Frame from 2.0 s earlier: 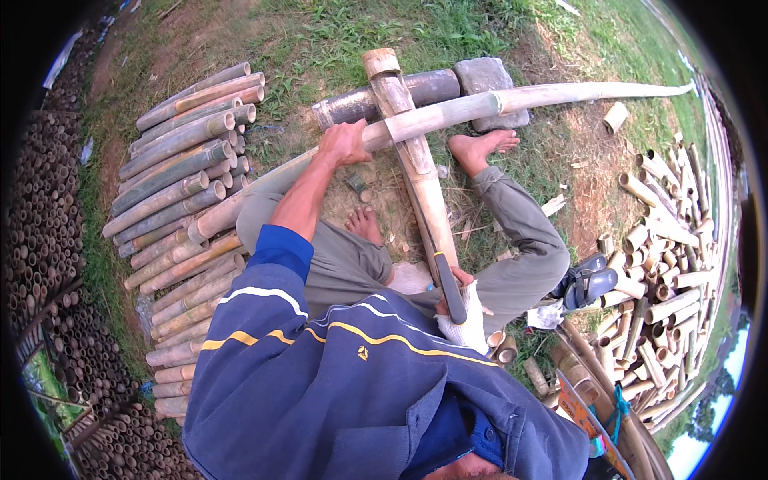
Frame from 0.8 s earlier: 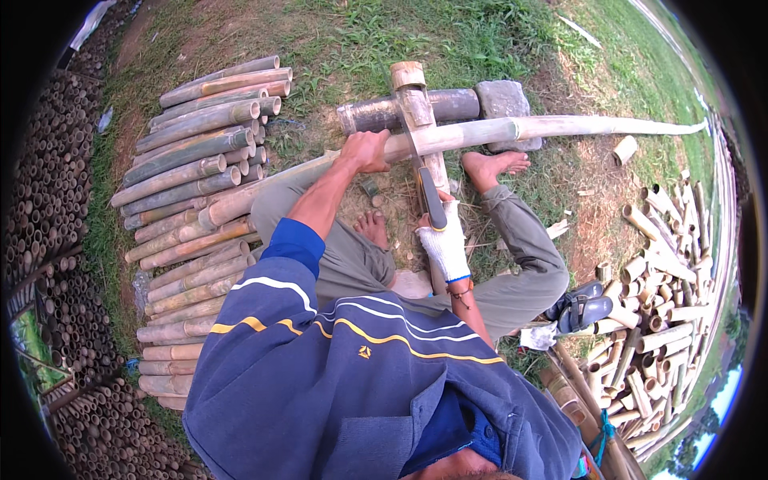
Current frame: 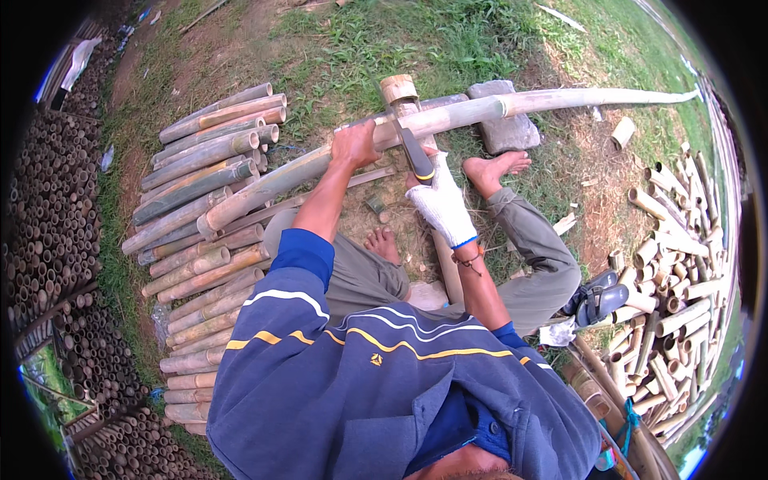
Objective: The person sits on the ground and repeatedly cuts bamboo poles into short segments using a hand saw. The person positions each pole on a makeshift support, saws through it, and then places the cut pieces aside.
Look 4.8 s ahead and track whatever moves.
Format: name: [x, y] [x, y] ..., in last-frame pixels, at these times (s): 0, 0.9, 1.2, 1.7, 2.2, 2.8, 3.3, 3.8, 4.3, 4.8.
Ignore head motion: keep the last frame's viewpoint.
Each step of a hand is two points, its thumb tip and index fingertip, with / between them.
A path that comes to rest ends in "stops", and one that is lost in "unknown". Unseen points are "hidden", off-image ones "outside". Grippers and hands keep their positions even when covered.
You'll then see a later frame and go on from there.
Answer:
hand saw with black and yellow handle: [404, 132] [411, 141] [444, 254] [433, 212] [415, 148] [411, 133] [418, 162] [447, 251] [445, 247] [435, 205]
right hand: [414, 179]/[422, 151] [414, 187]/[426, 155] [449, 312]/[458, 277] [439, 267]/[450, 236] [424, 202]/[434, 170] [413, 183]/[422, 157] [427, 215]/[434, 185] [454, 301]/[464, 272] [446, 287]/[458, 262] [439, 259]/[449, 228]

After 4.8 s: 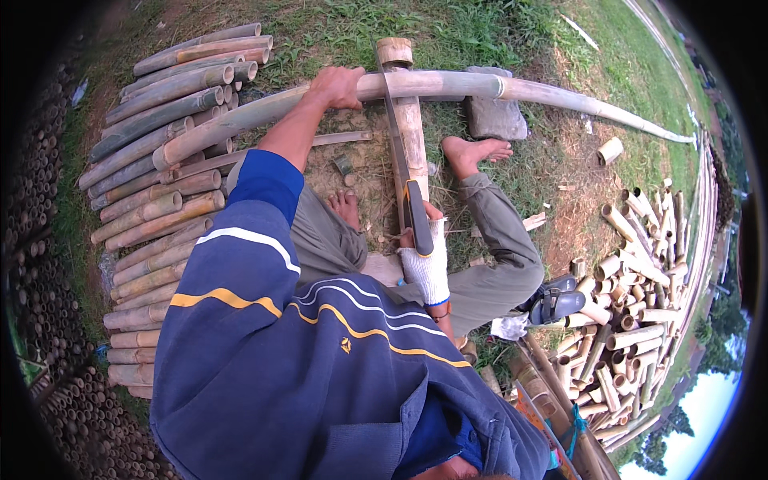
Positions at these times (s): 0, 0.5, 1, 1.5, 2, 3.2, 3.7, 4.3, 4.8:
hand saw with black and yellow handle: [407, 174] [398, 100] [410, 203] [407, 198] [393, 107] [399, 84] [399, 161] [403, 208] [401, 198]
right hand: [401, 231]/[417, 201] [393, 157]/[407, 131] [413, 251]/[425, 217] [403, 253]/[418, 216] [392, 159]/[406, 133] [393, 132]/[405, 107] [402, 221]/[415, 187] [402, 261]/[417, 227] [397, 247]/[412, 218]

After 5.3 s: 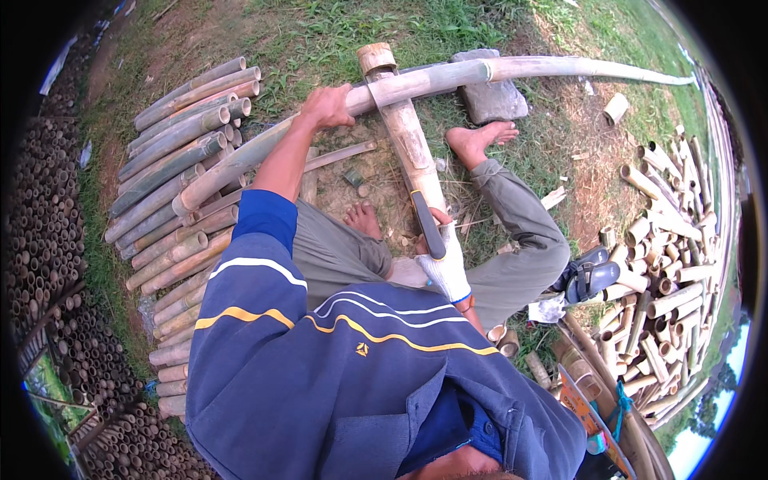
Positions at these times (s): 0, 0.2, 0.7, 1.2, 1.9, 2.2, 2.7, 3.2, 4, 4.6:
hand saw with black and yellow handle: [410, 184] [424, 220] [389, 133] [389, 85] [377, 90] [422, 223] [397, 154] [378, 99] [422, 202] [395, 131]
short bamboo segment: [260, 145] [261, 150] [260, 153] [269, 142] [264, 149] [266, 152] [263, 152] [266, 149] [269, 154] [271, 157]
left hand: [351, 122]/[348, 93] [352, 126]/[348, 97] [359, 122]/[348, 98] [372, 123]/[364, 96] [361, 123]/[353, 92] [358, 127]/[350, 99] [354, 125]/[347, 96] [360, 124]/[354, 95] [358, 127]/[357, 94] [359, 131]/[355, 96]
right hand: [419, 246]/[430, 211] [436, 279]/[445, 243] [405, 179]/[410, 149] [396, 132]/[402, 112] [379, 136]/[390, 111] [425, 275]/[436, 237] [404, 208]/[413, 173] [387, 149]/[397, 118] [435, 261]/[445, 227] [402, 186]/[410, 151]

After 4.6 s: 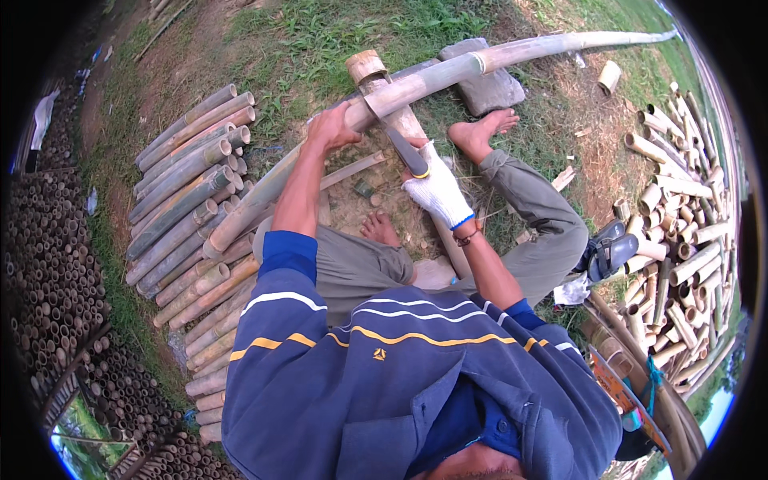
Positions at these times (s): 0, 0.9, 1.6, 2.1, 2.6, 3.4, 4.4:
hand saw with black and yellow handle: [392, 134] [406, 188] [399, 185] [400, 185] [405, 185] [410, 174] [410, 171]
long bamboo pole: [509, 54] [523, 36] stops
short bamboo segment: [276, 179] [301, 108] [245, 147] [229, 202] [237, 274] [258, 281] [218, 400]
left hand: [358, 138]/[347, 105] [308, 124]/[291, 82] [251, 151]/[233, 115] [238, 208]/[214, 178] [272, 208]/[256, 192] [295, 231]/[301, 246] [230, 349]/[232, 370]
right hand: [409, 187]/[410, 151] [429, 255]/[424, 226] [425, 259]/[416, 222] [426, 258]/[415, 223] [428, 255]/[422, 224] [457, 230]/[454, 193] [457, 199]/[449, 164]

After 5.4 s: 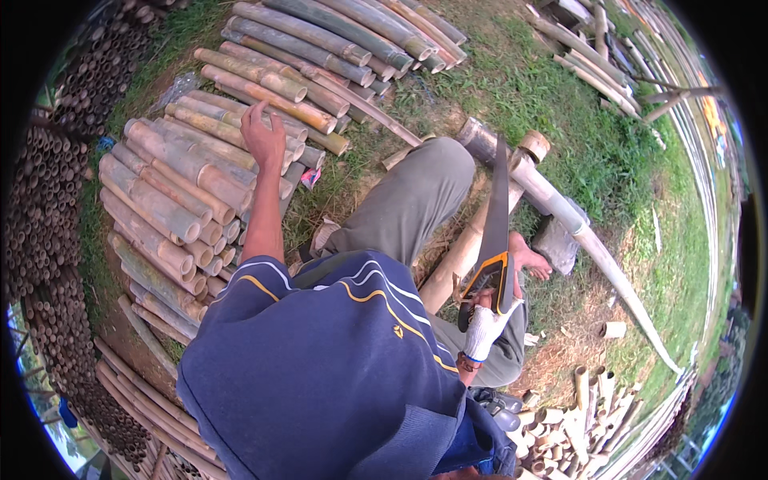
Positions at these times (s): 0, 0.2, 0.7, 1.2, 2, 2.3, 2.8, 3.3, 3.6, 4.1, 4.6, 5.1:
hand saw with black and yellow handle: [494, 238] [533, 263] [541, 407] [534, 383] [576, 348] [555, 337] [546, 334] [554, 347] [552, 344] stops
long bamboo pole: [602, 258] [602, 258] [609, 259] [601, 248] [591, 242] stops
thin bamboo measuring stick: [348, 96] [348, 96] [348, 96] [348, 96] [371, 114] [390, 125] [400, 137] [492, 141] [484, 143] [492, 143] [486, 141] [474, 121]
left hand: [279, 113]/[271, 101] [408, 115]/[412, 101] [512, 188]/[530, 171] [481, 159]/[500, 147] [376, 119]/[368, 95] [388, 138]/[401, 125] [403, 153]/[427, 139] [497, 160]/[504, 139] [493, 165]/[506, 149] [492, 156]/[521, 151] [501, 163]/[518, 150] [491, 144]/[500, 131]
right hand: [481, 293]/[511, 279] [513, 333]/[547, 329] [513, 418]/[532, 430] [517, 397]/[533, 411] [547, 356]/[567, 363] [538, 339]/[560, 339] [528, 333]/[554, 334] [534, 341]/[554, 348] [531, 339]/[552, 347] [528, 342]/[551, 352] stops

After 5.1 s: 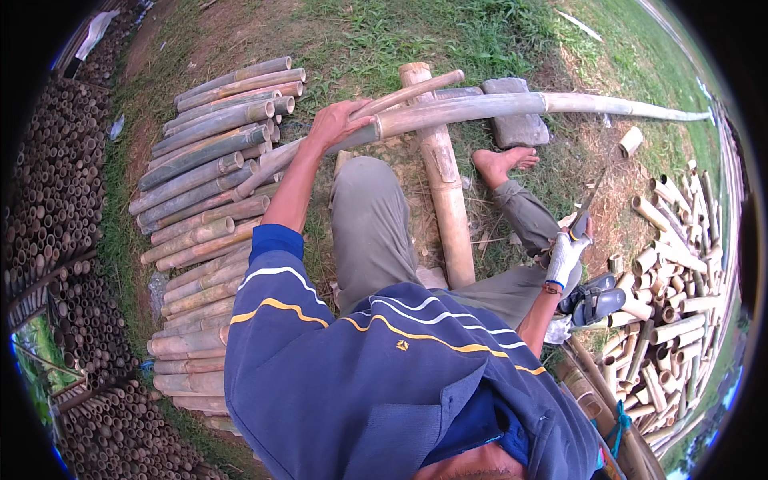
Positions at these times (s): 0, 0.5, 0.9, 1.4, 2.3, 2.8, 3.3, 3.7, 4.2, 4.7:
hand saw with black and yellow handle: [588, 204] [587, 207] [591, 209] [614, 225] [447, 172] [440, 181] [437, 175] [438, 173] [444, 212] [441, 223]
long bamboo pole: [532, 103] [532, 101] [544, 104] [549, 99] [608, 113] [604, 116] [602, 110] [579, 110] [596, 107] [603, 108]
thin bamboo measuring stick: [344, 120] [360, 118] [379, 117] [385, 110] [337, 142] [342, 141] [326, 153] [315, 153] stops
left hand: [376, 119]/[373, 101] [401, 116]/[396, 98] [413, 118]/[407, 100] [429, 128]/[431, 98] [352, 165]/[350, 132] [381, 159]/[378, 119] [386, 160]/[382, 124] [392, 158]/[384, 124] [386, 161]/[376, 131] [387, 160]/[377, 132]
right hand: [563, 231]/[589, 218] [565, 231]/[591, 219] [562, 232]/[589, 219] [583, 257]/[613, 240] [437, 228]/[458, 177] [436, 234]/[452, 200] [436, 231]/[449, 193] [444, 222]/[455, 188] [446, 264]/[455, 224] [437, 275]/[454, 236]

